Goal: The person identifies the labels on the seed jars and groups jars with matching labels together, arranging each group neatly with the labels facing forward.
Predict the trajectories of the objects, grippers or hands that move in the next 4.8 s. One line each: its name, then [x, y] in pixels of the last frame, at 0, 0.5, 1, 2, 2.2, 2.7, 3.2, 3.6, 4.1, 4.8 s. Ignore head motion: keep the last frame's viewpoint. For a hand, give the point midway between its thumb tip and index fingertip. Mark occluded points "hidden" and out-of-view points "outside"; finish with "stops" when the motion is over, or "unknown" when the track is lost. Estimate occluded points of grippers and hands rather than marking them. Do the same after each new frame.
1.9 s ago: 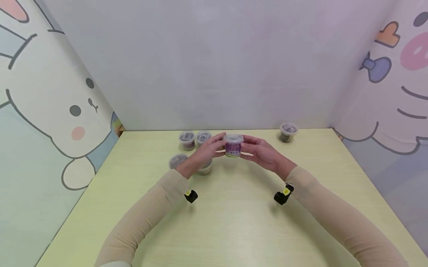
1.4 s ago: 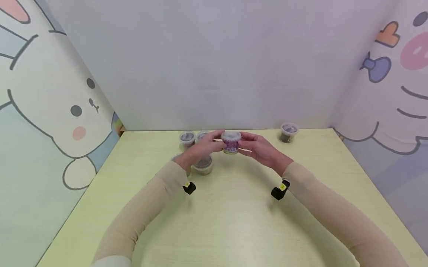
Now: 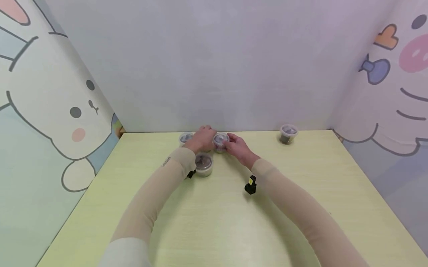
seed jar with orange label: [288, 134] [288, 134] [288, 134] [288, 134] [288, 134] [288, 134] [287, 133] [287, 133] [288, 134] [268, 136]
left hand: [216, 141] [219, 141] [218, 142] [222, 139] [229, 133] [262, 136] [282, 132] [284, 135] [284, 136] [263, 133]
right hand: [225, 137] [227, 137] [227, 136] [234, 133] [253, 126] [299, 124] [296, 130] [296, 130] [297, 132] [278, 137]

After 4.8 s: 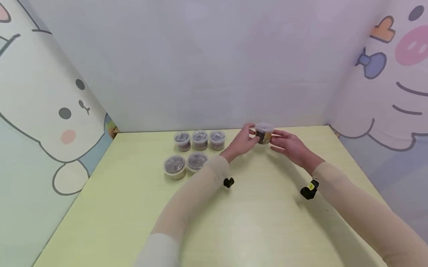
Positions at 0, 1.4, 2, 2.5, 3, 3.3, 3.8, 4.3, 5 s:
seed jar with orange label: [264, 133] [231, 152] [230, 152] [228, 151] stops
left hand: [259, 131] [226, 153] [228, 154] [225, 153] [227, 152] [226, 149] [228, 152] [226, 151] [223, 150]
right hand: [274, 135] [239, 152] [237, 152] [234, 152] [233, 149] [234, 147] stops

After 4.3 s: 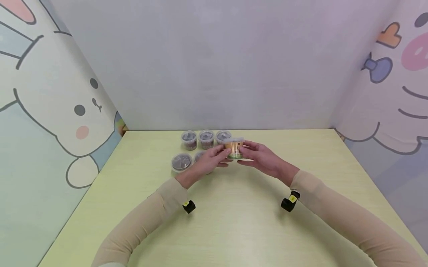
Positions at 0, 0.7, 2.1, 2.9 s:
seed jar with orange label: [233, 148] [233, 149] [227, 158] [226, 162]
left hand: [232, 150] [229, 149] [223, 159] [220, 162]
right hand: [240, 146] [240, 144] [228, 157] [228, 161]

